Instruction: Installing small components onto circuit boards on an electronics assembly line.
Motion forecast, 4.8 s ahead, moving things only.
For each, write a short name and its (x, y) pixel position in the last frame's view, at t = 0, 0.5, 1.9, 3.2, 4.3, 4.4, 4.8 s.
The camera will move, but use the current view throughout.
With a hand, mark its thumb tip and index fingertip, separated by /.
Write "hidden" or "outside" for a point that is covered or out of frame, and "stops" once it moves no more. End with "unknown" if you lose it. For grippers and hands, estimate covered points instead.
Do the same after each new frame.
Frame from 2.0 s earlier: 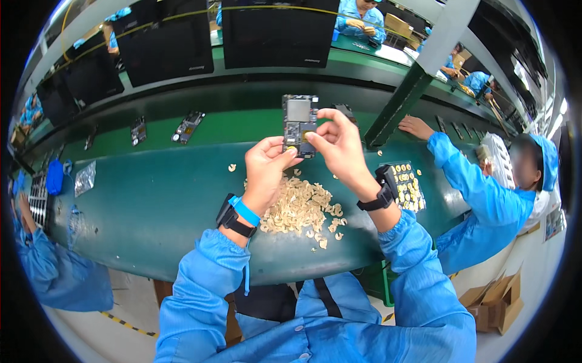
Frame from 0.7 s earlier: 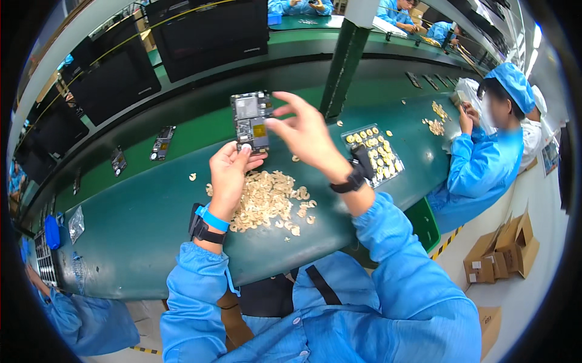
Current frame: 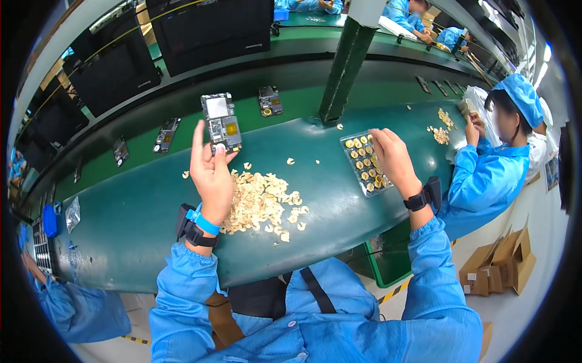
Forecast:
black circuit board with metal shield: (221, 123) (239, 125) (250, 134) (258, 130) stops
small yellow ring component: hidden (243, 146) (245, 148) (253, 153) stops
left hand: (221, 145)/(210, 124) (243, 153)/(243, 149) (238, 151)/(244, 147) (246, 154)/(245, 133) (249, 157)/(250, 136) stops
right hand: (376, 142)/(374, 138) (250, 149)/(243, 139) (254, 152)/(259, 146) (261, 147)/(262, 149) (259, 154)/(261, 155) stops

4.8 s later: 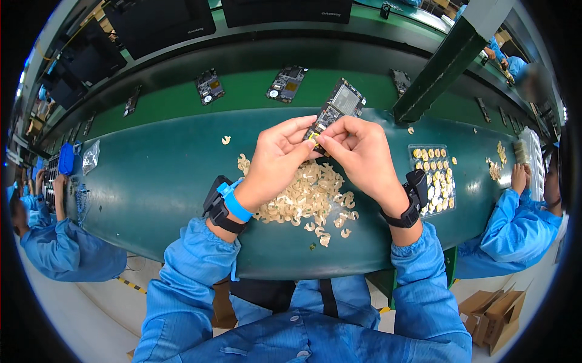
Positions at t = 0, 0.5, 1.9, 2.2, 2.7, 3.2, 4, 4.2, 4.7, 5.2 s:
black circuit board with metal shield: (336, 113) (338, 114) (335, 116) (327, 103) (338, 104) (338, 105) (337, 106) (334, 107) stops
small yellow ring component: (314, 139) (314, 141) (313, 143) (304, 131) (311, 137) (312, 140) (313, 140) (312, 140) (313, 140) (310, 135)
left hand: (312, 141)/(318, 116) (314, 142)/(318, 119) (310, 140)/(314, 121) (302, 129)/(303, 108) (312, 137)/(313, 115) (311, 140)/(312, 119) (312, 141)/(312, 120) (308, 139)/(310, 119) (311, 139)/(312, 119) (309, 133)/(310, 114)
right hand: (325, 139)/(327, 140) (327, 141)/(328, 142) (323, 145)/(327, 143) (340, 119)/(361, 111) (320, 135)/(329, 106) (321, 137)/(327, 110) (321, 135)/(327, 112) (320, 133)/(326, 111) (320, 134)/(325, 112) (324, 125)/(323, 110)

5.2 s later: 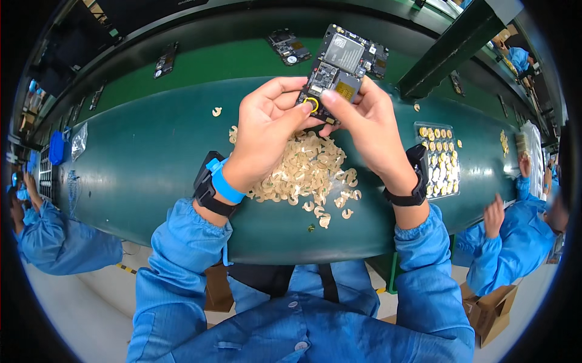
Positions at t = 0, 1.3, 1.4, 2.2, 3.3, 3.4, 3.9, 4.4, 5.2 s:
black circuit board with metal shield: (336, 74) (343, 64) (343, 64) (345, 57) (315, 52) stops
black circuit board with metal shield: (376, 60) (376, 60) (376, 60) (376, 60) (349, 44) (351, 46) (322, 71) (300, 70) (307, 65)
small yellow ring component: (310, 105) (316, 100) (315, 100) (318, 94) (295, 66) stops
left hand: (308, 103)/(310, 82) (313, 103)/(317, 78) (313, 102)/(317, 77) (313, 94)/(319, 70) (291, 92)/(293, 76) (298, 97)/(305, 88) (303, 94)/(314, 88) (284, 85)/(284, 69) (293, 90)/(303, 84)
right hand: (326, 94)/(325, 77) (323, 94)/(327, 69) (322, 93)/(328, 68) (322, 83)/(329, 64) (352, 53)/(367, 34) (355, 47)/(368, 28) (349, 95)/(358, 78) (430, 168)/(432, 157) (425, 130)/(424, 126)

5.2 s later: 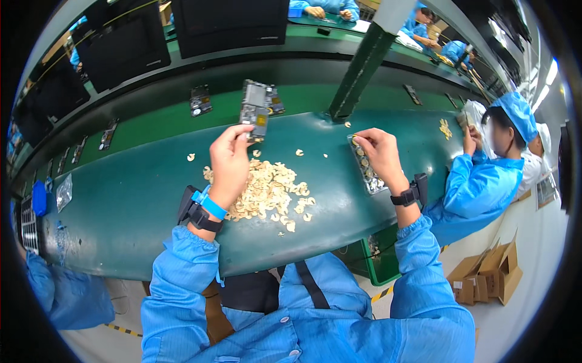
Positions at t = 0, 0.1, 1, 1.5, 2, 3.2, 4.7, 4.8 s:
black circuit board with metal shield: (255, 110) (260, 110) (262, 122) (257, 120) (265, 121) (261, 123) (274, 115) (273, 115)
small yellow ring component: (353, 137) (336, 132) (259, 132) (261, 130) (257, 129) (257, 130) (259, 135) (258, 136)
right hand: (357, 139)/(356, 137) (338, 133)/(336, 135) (267, 135)/(263, 134) (268, 134)/(267, 135) (265, 137)/(266, 137) (268, 138)/(267, 130) (267, 135)/(271, 134) (267, 135)/(272, 136)

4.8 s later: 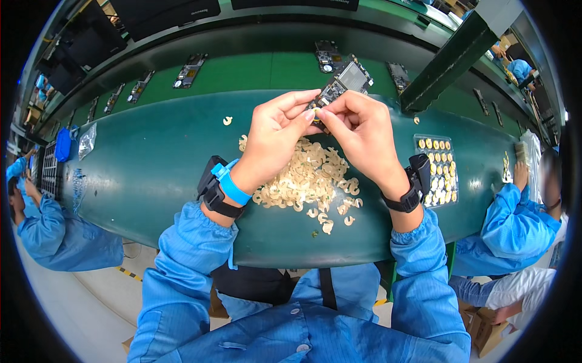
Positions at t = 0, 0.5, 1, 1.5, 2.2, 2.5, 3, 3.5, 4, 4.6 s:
black circuit board with metal shield: (341, 91) (340, 91) (339, 87) (335, 84) (338, 85) (318, 75) (315, 50) (336, 61) stops
small yellow ring component: (316, 113) (313, 112) (314, 110) (309, 108) (314, 111) (296, 100) (303, 67) (328, 72) stops
left hand: (313, 110)/(321, 89) (311, 108)/(318, 89) (309, 107)/(314, 87) (304, 104)/(312, 83) (309, 108)/(313, 86) (297, 100)/(298, 78) (293, 99)/(282, 77) (301, 106)/(304, 92) (297, 107)/(304, 100) (313, 118)/(324, 116)
right hand: (325, 113)/(330, 115) (324, 114)/(331, 115) (326, 112)/(330, 109) (330, 118)/(322, 106) (330, 122)/(327, 112) (339, 105)/(344, 95) (322, 61)/(324, 67) (397, 134)/(403, 126) (435, 184)/(436, 173) (446, 153)/(448, 159)

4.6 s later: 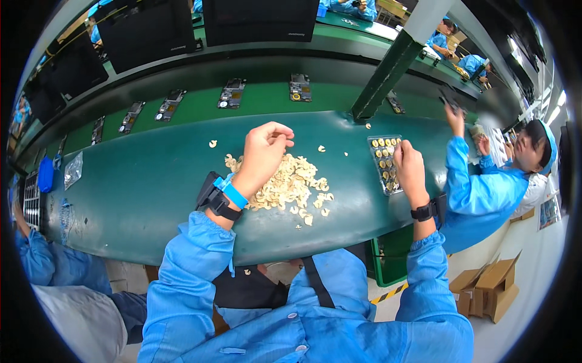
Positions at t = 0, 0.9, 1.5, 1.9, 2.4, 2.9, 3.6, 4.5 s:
small yellow ring component: hidden (343, 123) hidden hidden hidden (284, 119) (286, 125) (295, 123)
left hand: (282, 135)/(290, 133) (282, 137)/(290, 136) (284, 135)/(294, 135) (285, 135)/(293, 135) (283, 134)/(290, 131) (278, 124)/(280, 119) (281, 125)/(281, 123) (285, 123)/(289, 121)
right hand: (396, 147)/(399, 152) (353, 131)/(347, 122) (325, 101)/(318, 92) (329, 100)/(323, 94) (306, 103)/(295, 94) (289, 120)/(283, 95) (295, 123)/(292, 120) (296, 125)/(295, 126)

